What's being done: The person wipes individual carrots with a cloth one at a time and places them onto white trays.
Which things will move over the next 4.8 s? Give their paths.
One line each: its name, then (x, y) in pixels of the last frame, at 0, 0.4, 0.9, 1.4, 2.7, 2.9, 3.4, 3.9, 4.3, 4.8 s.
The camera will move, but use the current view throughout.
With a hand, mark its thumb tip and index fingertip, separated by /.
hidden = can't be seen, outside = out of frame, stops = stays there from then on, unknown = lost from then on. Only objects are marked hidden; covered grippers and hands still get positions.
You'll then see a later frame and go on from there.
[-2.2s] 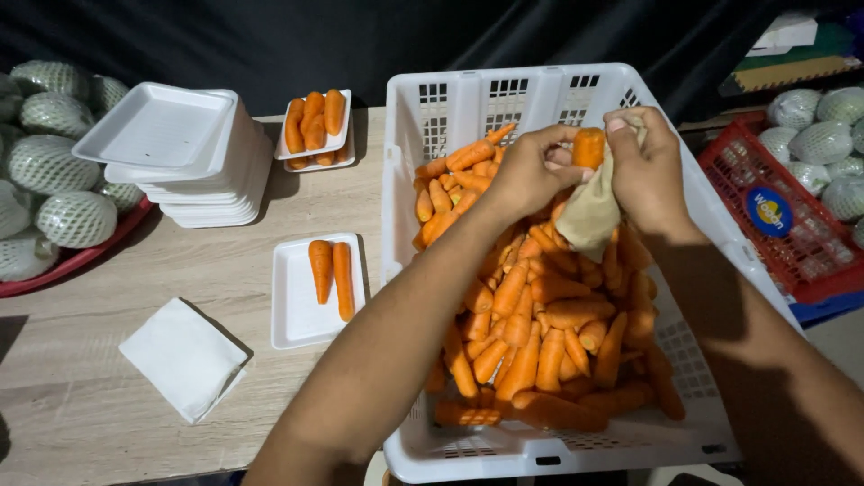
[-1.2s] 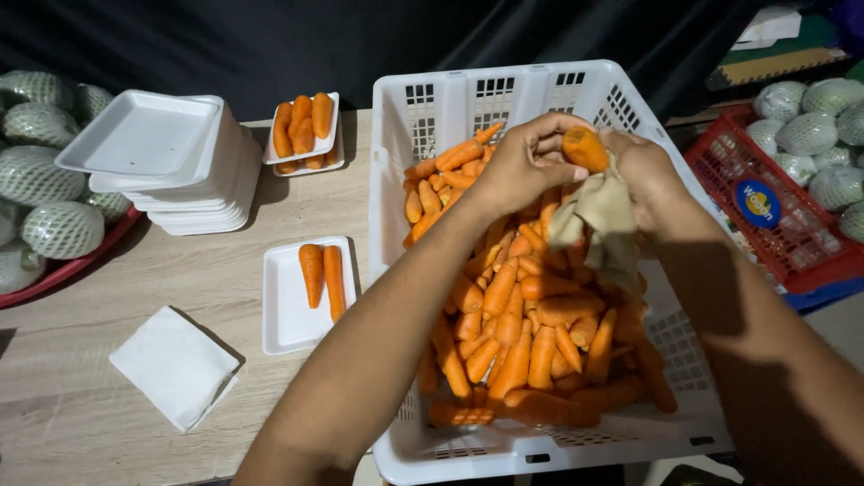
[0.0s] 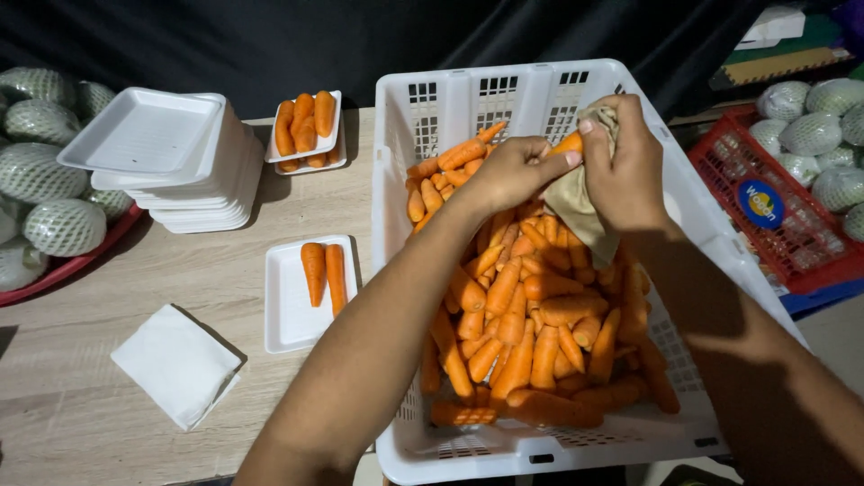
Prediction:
short orange carrot: (567, 147) (579, 167) (554, 137) (578, 153) (569, 136) (561, 142) (558, 148) (589, 153) (590, 136) (584, 132)
beige cloth: (583, 196) (607, 227) (575, 209) (584, 215) (576, 213) (578, 213) (574, 207) (586, 217) (577, 214) (591, 225)
left hand: (575, 156)/(554, 176) (577, 188)/(568, 153) (569, 152)/(556, 126) (582, 172)/(577, 146) (572, 135)/(564, 116) (572, 143)/(563, 125) (567, 152)/(558, 127) (595, 174)/(595, 131) (587, 147)/(589, 106) (577, 136)/(583, 98)
right hand: (590, 120)/(594, 112) (596, 138)/(591, 144) (578, 125)/(572, 109) (602, 120)/(593, 130) (599, 117)/(576, 133) (592, 120)/(588, 128) (584, 119)/(582, 116) (610, 122)/(590, 133) (603, 121)/(577, 133) (614, 119)/(588, 144)

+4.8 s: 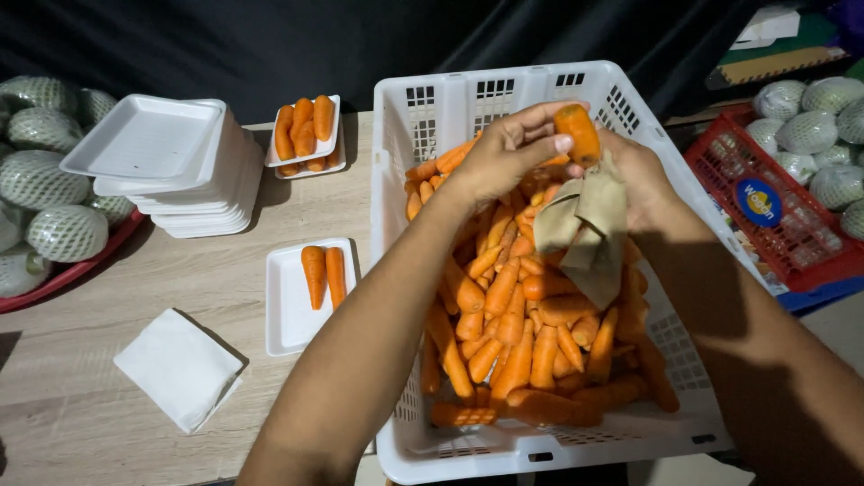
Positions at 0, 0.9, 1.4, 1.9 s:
short orange carrot: (578, 135) (546, 146) (575, 161) (578, 139)
beige cloth: (587, 227) (573, 210) (582, 216) (582, 215)
left hand: (571, 139)/(577, 102) (552, 165)/(557, 123) (573, 177)/(591, 139) (589, 163)/(584, 109)
right hand: (609, 122)/(583, 147) (585, 120)/(582, 123) (599, 126)/(586, 137) (595, 126)/(573, 137)

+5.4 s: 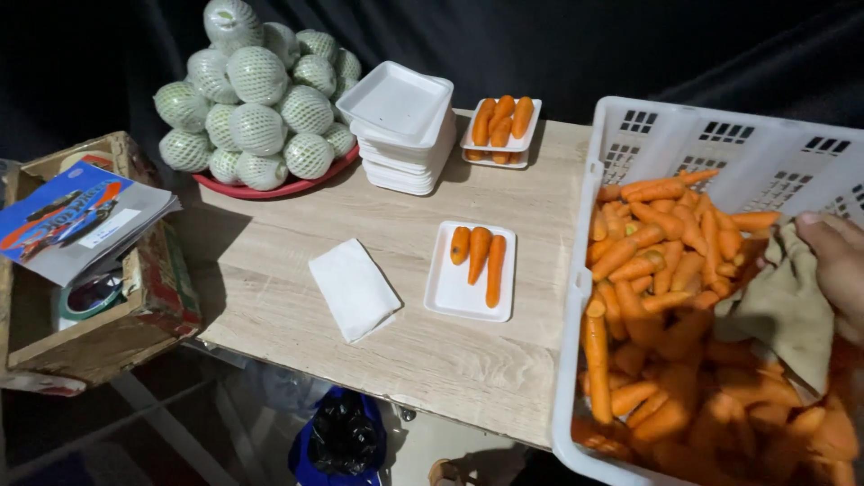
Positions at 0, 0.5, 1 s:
beige cloth: (786, 305) (789, 291) (802, 287)
right hand: (816, 219)/(790, 236) (818, 204)/(794, 219) (846, 195)/(821, 213)

